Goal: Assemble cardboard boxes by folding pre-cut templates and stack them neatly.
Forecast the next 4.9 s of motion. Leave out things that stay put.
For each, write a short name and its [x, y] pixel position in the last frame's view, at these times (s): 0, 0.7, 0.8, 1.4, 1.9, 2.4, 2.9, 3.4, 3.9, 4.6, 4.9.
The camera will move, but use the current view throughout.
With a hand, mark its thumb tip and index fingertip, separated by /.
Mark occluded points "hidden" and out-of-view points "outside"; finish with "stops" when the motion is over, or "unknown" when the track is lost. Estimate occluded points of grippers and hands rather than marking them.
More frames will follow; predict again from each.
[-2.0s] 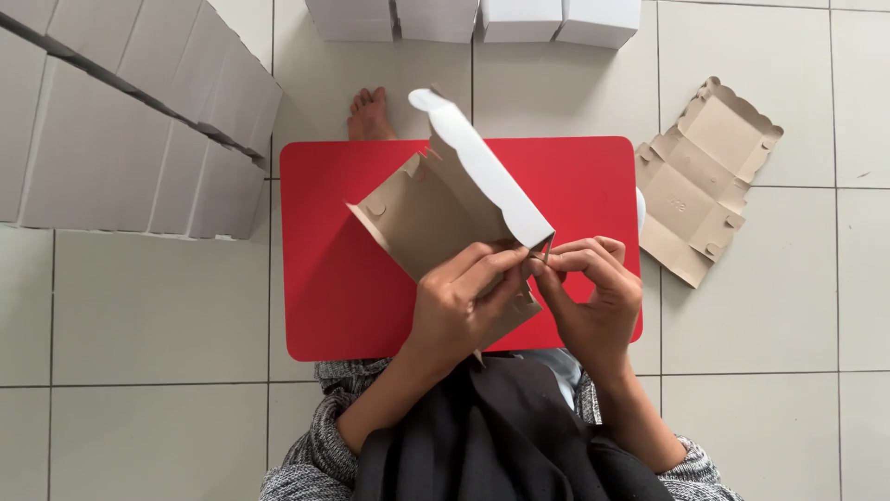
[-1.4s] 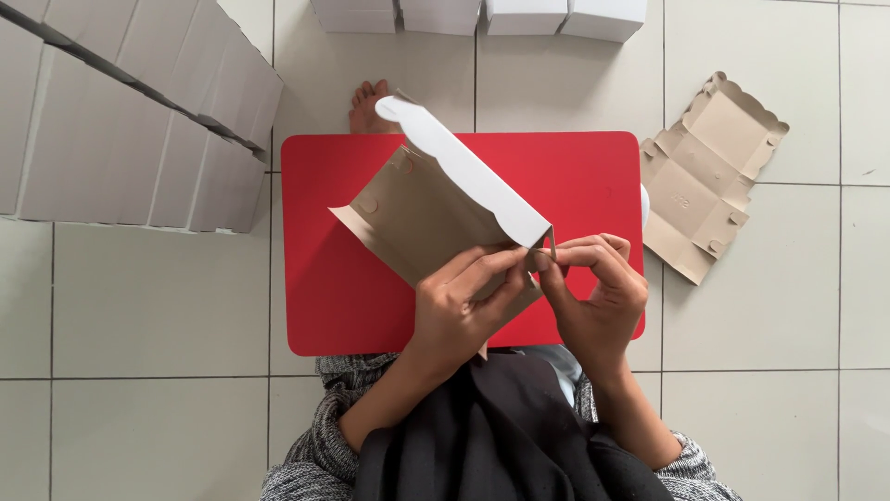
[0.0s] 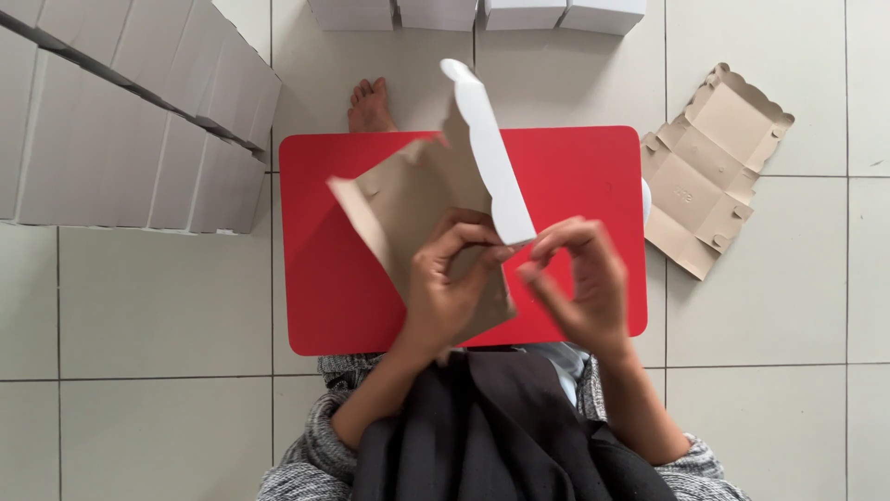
white and brown scalloped cardboard box template: [434, 216] [430, 214] [423, 211] [438, 221] [439, 222] [432, 225] [437, 221] [451, 216] [434, 230] [443, 195] [433, 196]
left hand: [509, 248]/[500, 244] [496, 346]/[475, 242] [501, 307]/[475, 239] [487, 303]/[485, 263] [485, 303]/[484, 261] [479, 307]/[477, 260] [494, 322]/[492, 272] [494, 328]/[487, 280] [458, 317]/[500, 299] [496, 269]/[487, 231] [468, 257]/[480, 232]
right hand: [515, 266]/[536, 247] [515, 242]/[514, 240] [513, 247]/[513, 243] [509, 258]/[521, 270] [515, 255]/[518, 261] [515, 260]/[521, 273] [514, 263]/[518, 277] [505, 275]/[511, 288] [500, 316]/[496, 307] [565, 158]/[585, 161] [565, 129]/[566, 149]

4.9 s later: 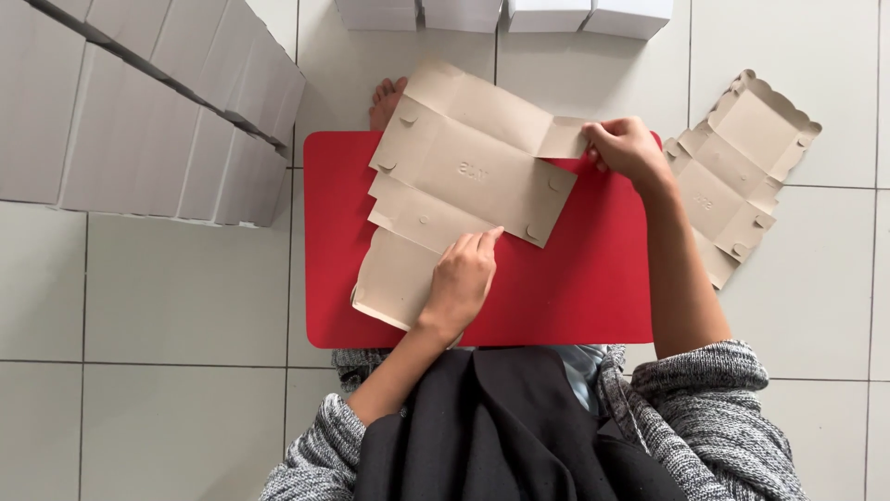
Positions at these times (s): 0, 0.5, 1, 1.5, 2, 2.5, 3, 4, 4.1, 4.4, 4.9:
white and brown scalloped cardboard box template: [452, 195] [408, 236] [447, 204] [445, 202] [446, 215] [469, 204] [462, 191] [438, 197] [436, 200] [403, 185] [497, 229]
left hand: [484, 257]/[498, 232] [513, 276]/[484, 240] [503, 263]/[483, 265] [488, 271]/[501, 268] [505, 285]/[516, 248] [520, 297]/[526, 242] [482, 257]/[491, 243] [502, 272]/[500, 251] [507, 262]/[501, 242] [469, 244]/[480, 222] [503, 305]/[533, 254]
right hand: [586, 132]/[587, 153] [506, 271]/[508, 279] [542, 260]/[556, 279] [516, 274]/[523, 276] [516, 263]/[530, 267] [530, 246]/[544, 235] [546, 234]/[561, 240] [505, 260]/[529, 273] [503, 261]/[524, 273] [566, 253]/[562, 230] [604, 282]/[579, 213]

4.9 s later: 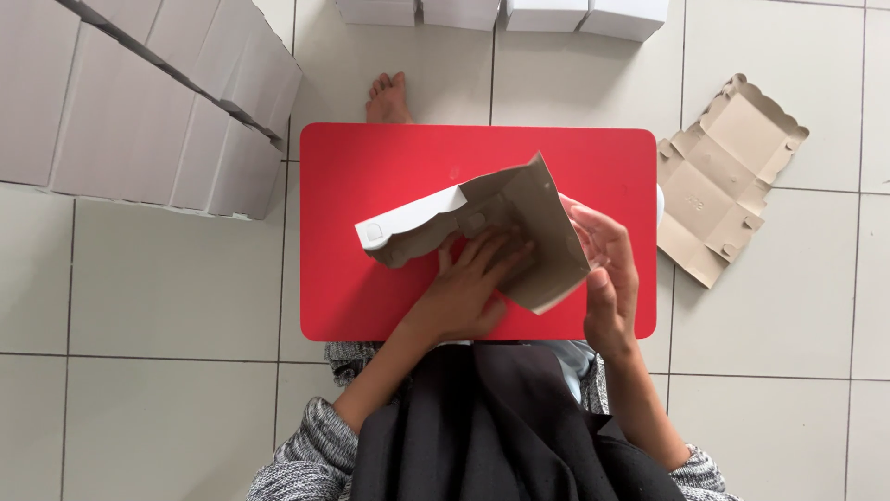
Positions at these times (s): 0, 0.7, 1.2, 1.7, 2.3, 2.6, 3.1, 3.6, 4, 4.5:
white and brown scalloped cardboard box template: [494, 223] [492, 214] [500, 203] [480, 200] [468, 205] [467, 204] [477, 201] [485, 190] [480, 197] [470, 185]
left hand: [498, 299]/[528, 249] [511, 239]/[520, 258] [478, 177]/[488, 186] [486, 195]/[493, 185] [482, 200]/[499, 205] [486, 199]/[501, 201] [502, 237]/[505, 225] [530, 233]/[521, 209] [519, 226]/[516, 208] [507, 220]/[496, 190]
right hand: [601, 273]/[576, 206] [564, 218]/[574, 196] [574, 207]/[583, 189] [496, 227]/[507, 196] [514, 191]/[522, 195] [503, 201]/[509, 200] [502, 210]/[500, 194] [509, 191]/[517, 162] [506, 201]/[508, 164] [534, 214]/[542, 210]

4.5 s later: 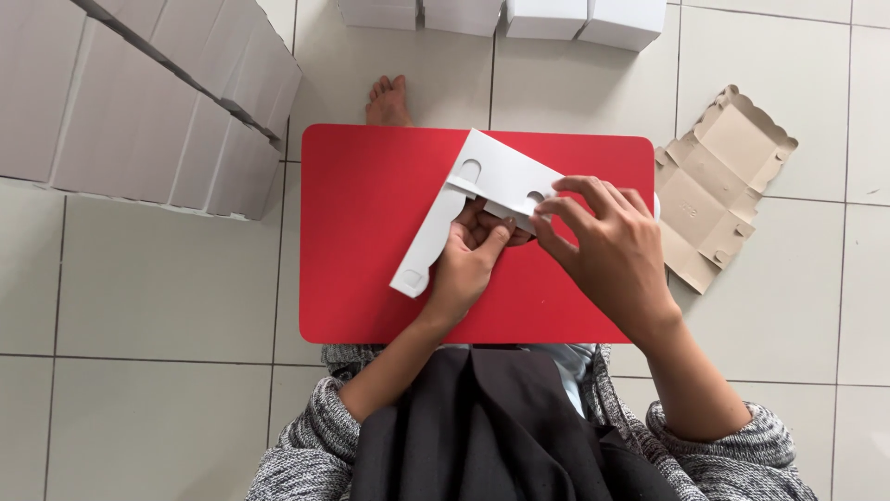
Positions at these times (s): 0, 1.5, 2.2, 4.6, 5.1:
white and brown scalloped cardboard box template: [476, 188] [484, 193] [521, 282] hidden hidden
left hand: [511, 224]/[500, 194] [387, 274]/[386, 246] [498, 267]/[470, 190] unknown
right hand: [540, 217]/[548, 214] [576, 183]/[582, 160] [543, 220]/[551, 181] unknown

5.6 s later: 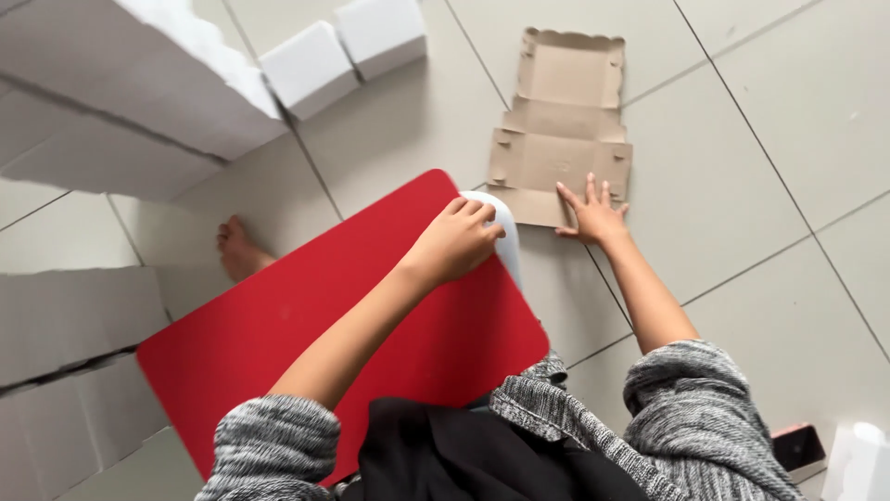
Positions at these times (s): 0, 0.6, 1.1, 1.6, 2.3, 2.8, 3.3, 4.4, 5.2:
white and brown scalloped cardboard box template: [563, 132] [561, 133] [562, 126] [774, 48] [289, 375] [307, 357] [297, 346] [304, 393] [328, 355]
left hand: [487, 244]/[490, 236] [518, 246]/[524, 237] [514, 248]/[518, 244] [523, 255]/[531, 247] [275, 362]/[257, 340] [248, 438]/[209, 430] [325, 428]/[300, 410] [329, 495]/[333, 476] [337, 331]/[289, 314]
right hand: [555, 235]/[557, 185] [566, 234]/[562, 208] [590, 178]/[589, 181] [818, 71]/[816, 94] [391, 395]/[391, 395] [387, 384]/[398, 379] [369, 373]/[366, 359] [441, 442]/[430, 429] [394, 343]/[361, 305]

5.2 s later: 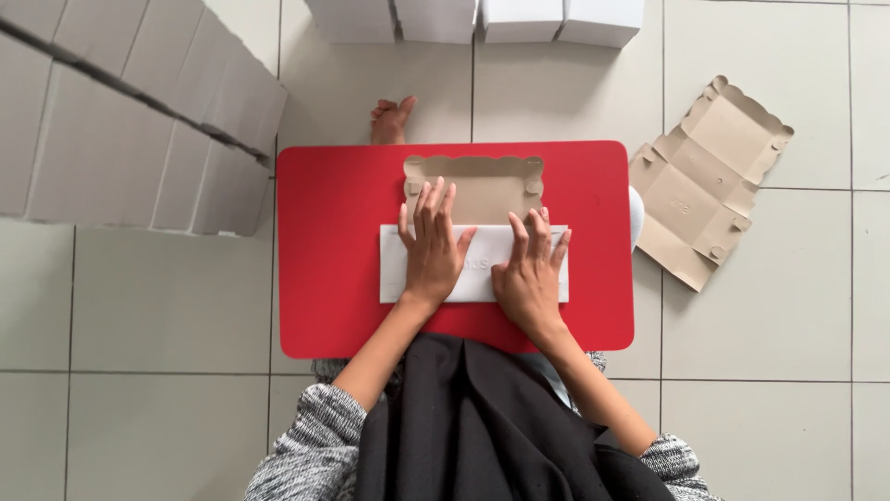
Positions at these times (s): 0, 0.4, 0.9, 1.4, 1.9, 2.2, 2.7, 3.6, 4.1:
white and brown scalloped cardboard box template: [474, 239] [472, 243] [477, 238] [476, 241] [489, 204] [484, 202] [449, 230] [449, 222] [440, 206]
left hand: [476, 227]/[452, 187] [475, 227]/[446, 176] [461, 220]/[428, 175] [456, 199]/[461, 180] [506, 240]/[489, 220] [541, 247]/[507, 232] [507, 261]/[455, 240] [503, 273]/[503, 268] [508, 279]/[488, 261]
right hand: [508, 265]/[512, 215] [488, 194]/[484, 160] [526, 212]/[538, 177] [522, 214]/[531, 179] [570, 211]/[579, 198] [560, 238]/[562, 244] [541, 259]/[539, 263] [523, 269]/[526, 284] [501, 276]/[508, 287]

